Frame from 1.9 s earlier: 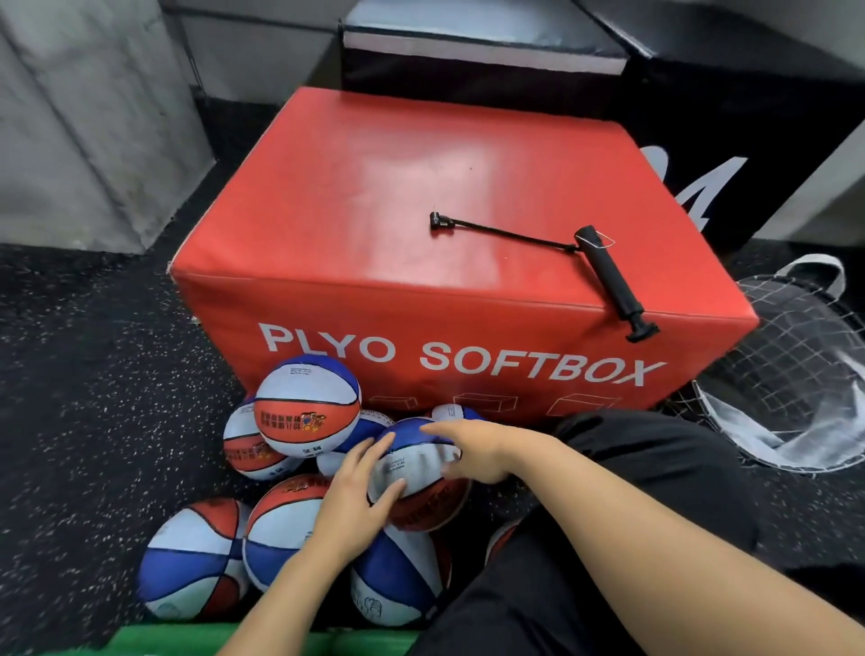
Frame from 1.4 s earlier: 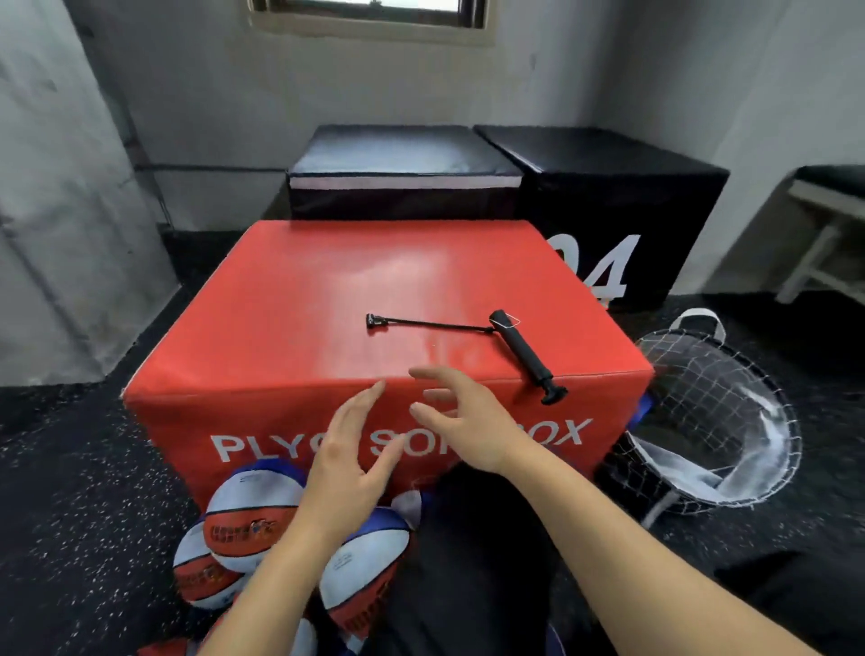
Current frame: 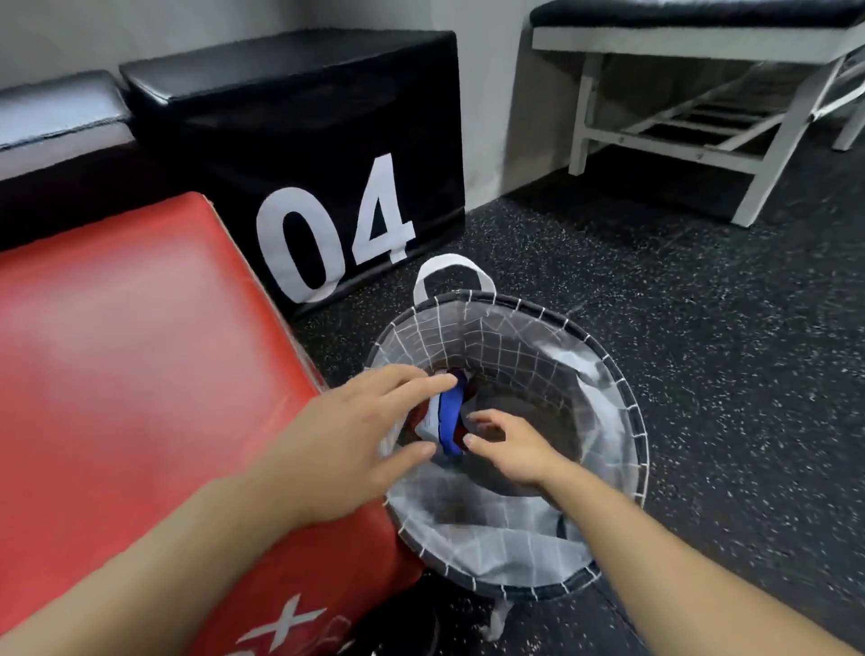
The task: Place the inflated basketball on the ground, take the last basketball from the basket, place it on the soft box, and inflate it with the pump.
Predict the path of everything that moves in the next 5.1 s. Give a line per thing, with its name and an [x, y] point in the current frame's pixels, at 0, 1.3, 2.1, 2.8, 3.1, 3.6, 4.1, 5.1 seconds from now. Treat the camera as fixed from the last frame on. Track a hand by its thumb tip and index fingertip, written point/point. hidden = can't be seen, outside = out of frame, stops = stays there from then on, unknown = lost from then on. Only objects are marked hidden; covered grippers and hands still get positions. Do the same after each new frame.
deflated red, white and blue basketball: [441, 413] [425, 364] outside outside outside outside outside outside
black hand pump with hose: outside outside outside [56, 461] [68, 430] outside outside outside
left hand: [436, 444]/[455, 371] [415, 513]/[304, 254] unknown
right hand: [464, 440]/[465, 419] [441, 365]/[389, 327] outside [44, 504]/[19, 432] [29, 471]/outside outside outside outside

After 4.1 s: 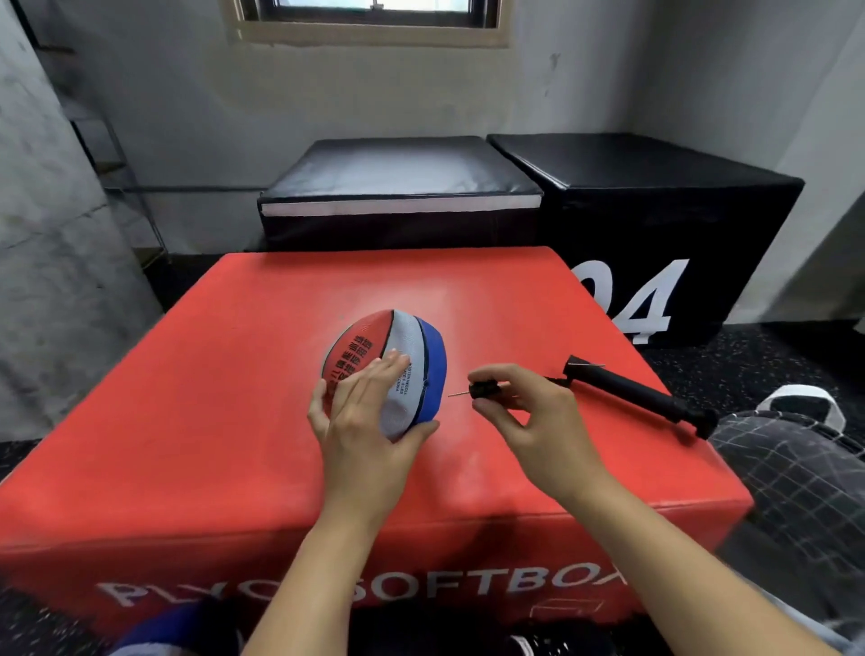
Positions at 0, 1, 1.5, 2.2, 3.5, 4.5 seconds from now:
deflated red, white and blue basketball: [385, 371] [386, 371] [389, 371] [392, 371] [471, 336] [462, 352]
black hand pump with hose: [626, 390] [615, 391] [613, 391] [613, 388] [614, 401] [594, 378]
left hand: [436, 425]/[405, 358] [430, 414]/[412, 369] [433, 411]/[417, 371] [438, 410]/[425, 370] [482, 377]/[457, 308] [483, 408]/[465, 317]
right hand: [478, 402]/[472, 379] [466, 392]/[457, 378] [459, 392]/[452, 378] [454, 385]/[458, 375] [638, 401]/[647, 376] [573, 397]/[566, 376]

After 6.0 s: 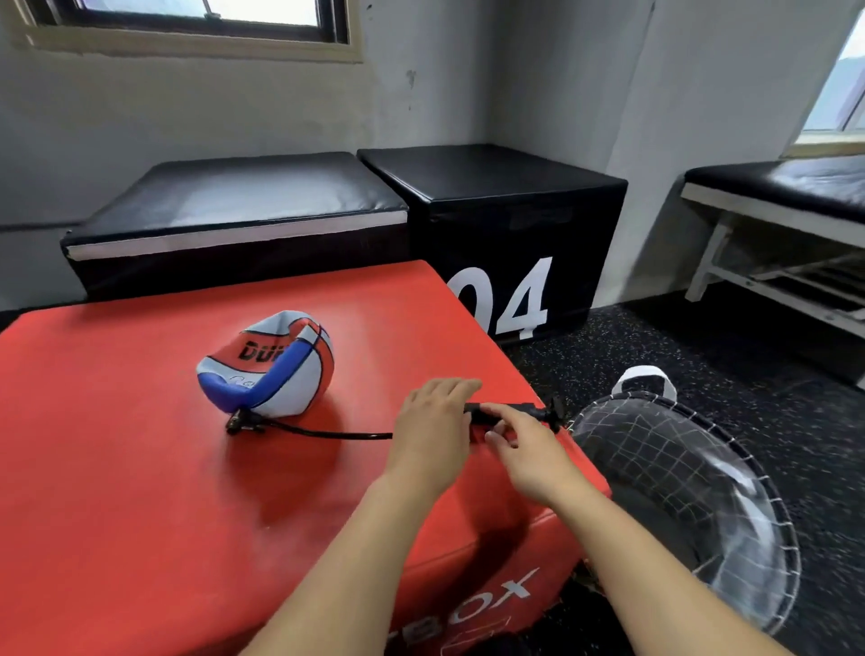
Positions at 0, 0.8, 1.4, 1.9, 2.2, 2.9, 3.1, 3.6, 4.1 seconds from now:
black hand pump with hose: [489, 414] [514, 444] [484, 485] [492, 473] [472, 461] [476, 480] [496, 483] [509, 475] [496, 469]
left hand: [463, 409]/[479, 375] [532, 465]/[538, 417] [524, 484]/[530, 451] [515, 468]/[522, 435] [495, 455]/[496, 423] [514, 474]/[519, 437] [531, 481]/[535, 440] [538, 477]/[543, 441] [532, 467]/[532, 428]
right hand: [489, 436]/[479, 408] [572, 458]/[571, 397] [518, 469]/[493, 416] [633, 352]/[626, 312] [529, 381]/[521, 337] [516, 463]/[511, 426] [564, 446]/[564, 410] [659, 390]/[661, 335] [563, 441]/[561, 384]

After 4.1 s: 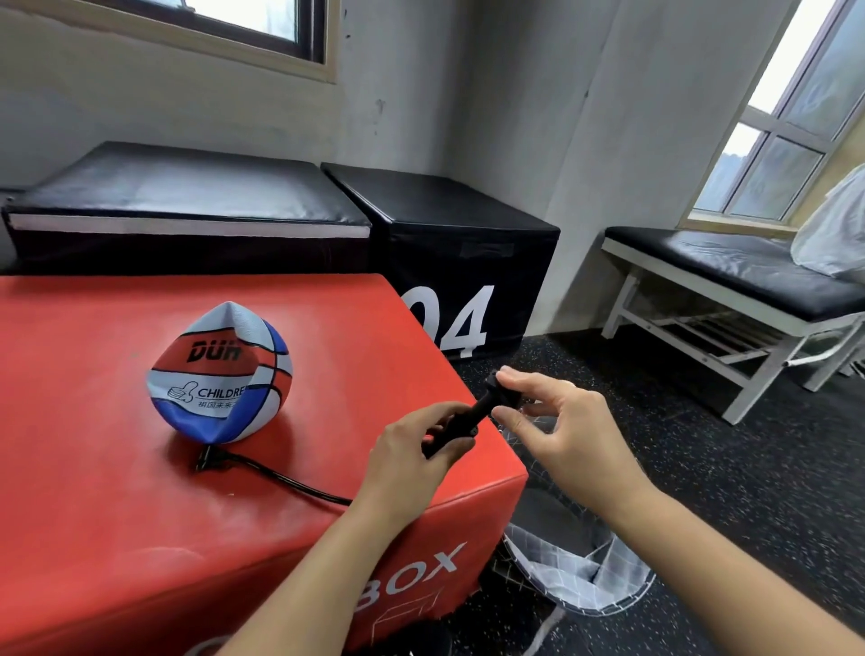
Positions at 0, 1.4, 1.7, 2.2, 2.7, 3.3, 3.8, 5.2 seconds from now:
black hand pump with hose: [443, 437] [452, 442] [449, 442] [442, 446] [464, 449] [445, 438] stops
left hand: [470, 438]/[473, 408] [472, 447]/[479, 419] [473, 446]/[477, 416] [474, 444]/[474, 412] [479, 457]/[486, 425] [466, 442]/[472, 415] stops
right hand: [495, 412]/[497, 372] [546, 392]/[552, 346] [516, 415]/[519, 367] [472, 441]/[473, 401] [570, 387]/[578, 356] [514, 401]/[520, 349] [472, 448]/[471, 395] [506, 411]/[507, 371]

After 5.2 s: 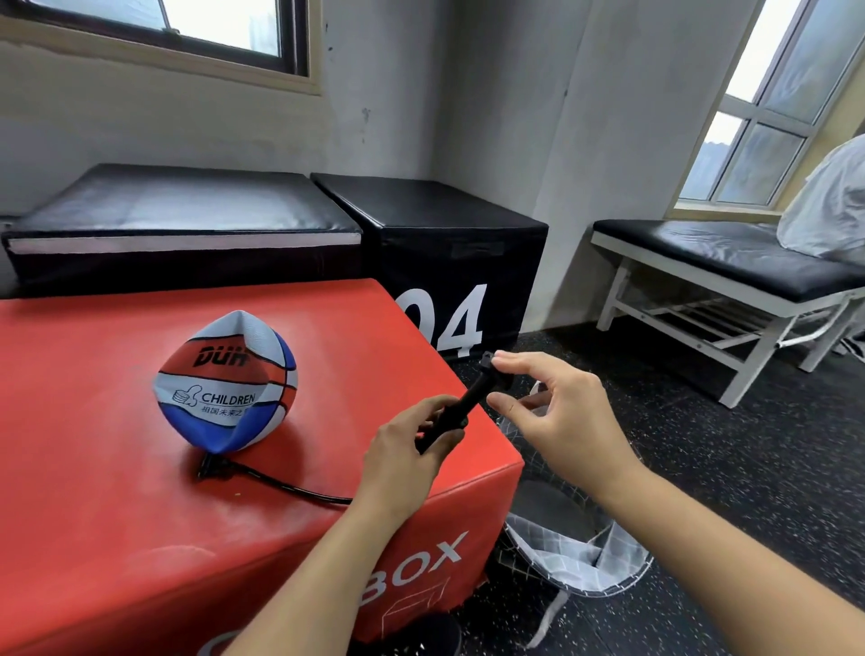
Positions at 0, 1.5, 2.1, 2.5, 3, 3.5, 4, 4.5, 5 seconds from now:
black hand pump with hose: [438, 429] [447, 431] [439, 434] [453, 448] [457, 439] [446, 435] [451, 448] [467, 447] [445, 430]
left hand: [460, 429]/[463, 401] [463, 436]/[468, 409] [460, 433]/[471, 397] [473, 454]/[483, 421] [466, 446]/[474, 416] [461, 439]/[466, 409] [472, 455]/[478, 419] [476, 454]/[484, 423] [452, 437]/[459, 397]
right hand: [493, 397]/[492, 360] [520, 390]/[523, 340] [468, 438]/[463, 388] [492, 435]/[492, 394] [558, 375]/[562, 339] [492, 409]/[495, 366] [480, 442]/[488, 417] [577, 385]/[585, 360] [514, 391]/[521, 325]

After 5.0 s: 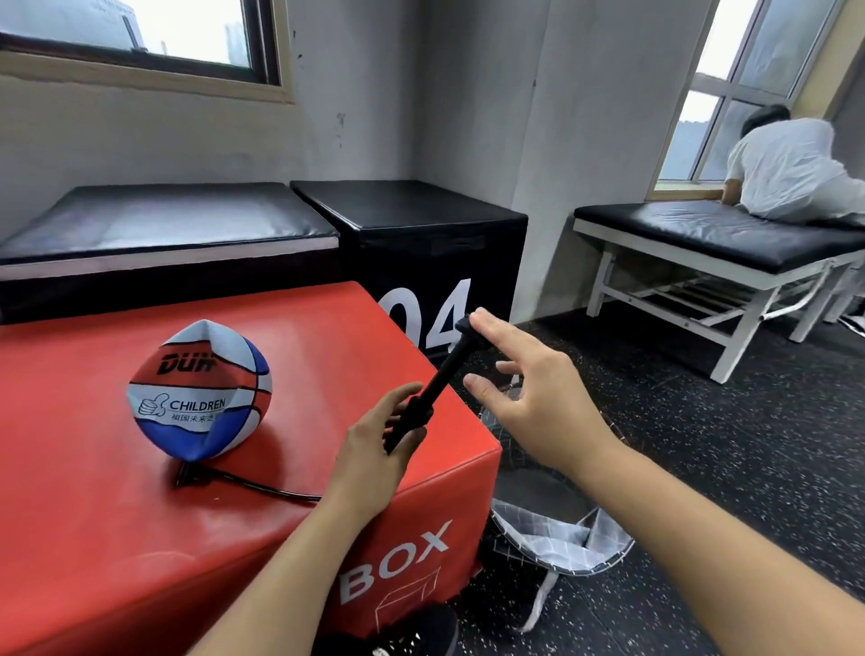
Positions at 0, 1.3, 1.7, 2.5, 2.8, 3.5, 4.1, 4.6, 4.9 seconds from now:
black hand pump with hose: [408, 421] [421, 432] [403, 422] [409, 432] [419, 433] [397, 421] [390, 424] [418, 425] [416, 425]
left hand: [420, 428]/[424, 387] [414, 447]/[439, 400] [414, 436]/[405, 370] [422, 436]/[430, 394] [424, 444]/[439, 400] [411, 435]/[399, 373] [409, 425]/[403, 375] [427, 433]/[436, 399] [429, 434]/[433, 395]
right hand: [468, 377]/[472, 313] [508, 361]/[511, 337] [464, 360]/[464, 307] [431, 422]/[434, 394] [461, 413]/[457, 385] [447, 364]/[442, 319] [411, 408]/[403, 374] [489, 372]/[490, 344] [512, 349]/[511, 315]

